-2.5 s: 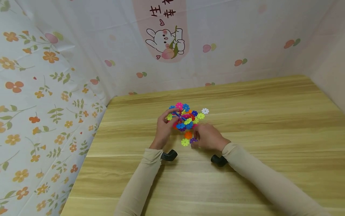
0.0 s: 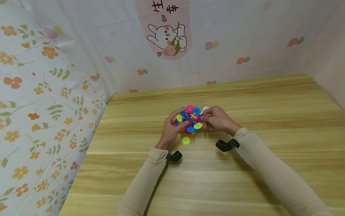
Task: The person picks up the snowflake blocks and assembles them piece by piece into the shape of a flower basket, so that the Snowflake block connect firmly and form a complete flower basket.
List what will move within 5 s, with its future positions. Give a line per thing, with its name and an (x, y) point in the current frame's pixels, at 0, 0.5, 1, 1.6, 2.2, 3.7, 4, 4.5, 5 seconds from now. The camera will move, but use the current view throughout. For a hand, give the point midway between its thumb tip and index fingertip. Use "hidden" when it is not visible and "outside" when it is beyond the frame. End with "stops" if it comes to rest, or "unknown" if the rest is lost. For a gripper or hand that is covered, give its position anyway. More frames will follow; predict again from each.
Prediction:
multicolored snowflake block basket: (189, 119) (190, 120) (190, 119) (193, 119) (206, 120) (235, 102) stops
left hand: (189, 116) (191, 117) (190, 115) (190, 114) (206, 115) (223, 99) (193, 116) (187, 141) (188, 142)
right hand: (203, 120) (205, 121) (203, 121) (201, 117) (214, 118) (247, 101) (250, 100) (226, 105) (192, 131)

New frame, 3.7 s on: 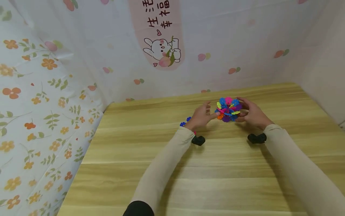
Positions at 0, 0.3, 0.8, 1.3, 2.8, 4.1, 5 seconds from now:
yellow snowflake block: (181, 148) (181, 148) (181, 148) (180, 148) (185, 133) (179, 130) (180, 130)
orange snowflake block: (184, 142) (184, 142) (184, 142) (183, 141) (192, 134) (185, 130) (185, 131)
left hand: (217, 107) (188, 124) (182, 149) (183, 150) (188, 134) (182, 130) (183, 131)
right hand: (239, 109) (242, 108) (219, 113) (187, 139) (196, 132) (195, 135) (196, 130)

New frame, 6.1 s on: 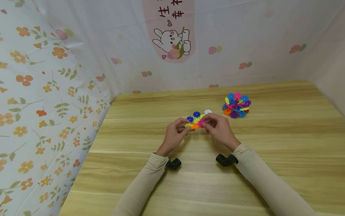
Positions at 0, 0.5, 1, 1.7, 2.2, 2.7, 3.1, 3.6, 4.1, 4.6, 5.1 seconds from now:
yellow snowflake block: (189, 126) (188, 126) (187, 126) (183, 129) (179, 127) (181, 126) (180, 126) (180, 125) (182, 125) (182, 128) hidden
orange snowflake block: (195, 126) (195, 126) (193, 127) (190, 128) (186, 126) (188, 124) (186, 123) (186, 123) (189, 124) (188, 126) (184, 129)
pink snowflake block: (202, 123) (201, 123) (199, 125) (195, 124) (191, 124) (194, 123) (191, 121) (191, 121) (194, 123) (194, 125) (188, 126)
yellow snowflake block: (197, 120) (197, 120) (197, 120) (197, 120) (197, 120) (199, 121) (199, 124) (199, 122) (201, 125) (199, 128) (194, 127)
right hand: (203, 123) (203, 124) (201, 126) (197, 125) (203, 122) (198, 123) (199, 126) (201, 122) (203, 124) (201, 126) (196, 125)

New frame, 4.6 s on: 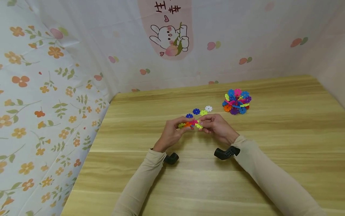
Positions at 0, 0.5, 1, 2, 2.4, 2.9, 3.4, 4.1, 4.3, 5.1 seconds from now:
orange snowflake block: (187, 124) (184, 127) (175, 124) (176, 125) (178, 125) (179, 126) (179, 126) hidden hidden hidden
pink snowflake block: (194, 122) (187, 124) (178, 122) (179, 122) (182, 121) (182, 123) (183, 123) (179, 123) (176, 123) (179, 122)
yellow snowflake block: (199, 125) (194, 125) (185, 121) (186, 122) (189, 121) (189, 122) (190, 124) (185, 122) (183, 122) (186, 120)
left hand: (195, 125) (196, 125) (188, 122) (189, 122) (191, 122) (192, 123) (192, 124) (193, 124) (191, 123) (194, 119)
right hand: (201, 123) (196, 123) (195, 122) (195, 128) (199, 122) (198, 122) (197, 124) (197, 121) (204, 118) (209, 119)

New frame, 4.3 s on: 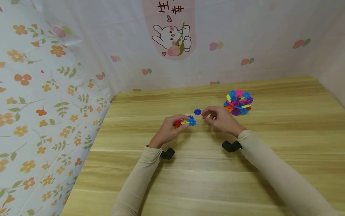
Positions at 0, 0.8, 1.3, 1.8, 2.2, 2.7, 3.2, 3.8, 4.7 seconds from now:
yellow snowflake block: hidden (206, 120) (201, 122) (200, 122) (199, 122) (198, 124) (197, 123) (193, 123) (193, 123)
right hand: (205, 119) (210, 119) (204, 121) (203, 121) (202, 122) (202, 122) (201, 121) (198, 121) (211, 108)

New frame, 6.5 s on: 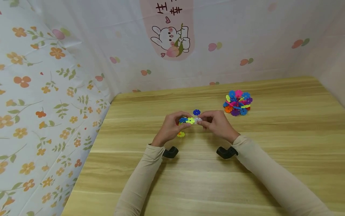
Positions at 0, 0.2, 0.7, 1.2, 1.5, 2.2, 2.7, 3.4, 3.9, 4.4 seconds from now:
orange snowflake block: hidden hidden (177, 136) (177, 133) (178, 132) (177, 131) (180, 132) (182, 132) (182, 130) (181, 129)
light blue snowflake block: (183, 120) (183, 120) (180, 119) (178, 116) stops
yellow snowflake block: (191, 121) (191, 121) (187, 119) (186, 115) (186, 114) (184, 114) (187, 115) stops
white snowflake block: (198, 121) (198, 121) (194, 118) (193, 115) (193, 114) (191, 114) (194, 115) stops
dark blue snowflake block: hidden hidden hidden (190, 120) (191, 120) (197, 121) (201, 119) stops
left hand: (193, 121) (193, 122) (194, 119) (193, 115) (193, 114) (192, 113) (195, 116) stops
right hand: (199, 122) (198, 122) (197, 118) (192, 118) (189, 117) (200, 120) (204, 118) stops

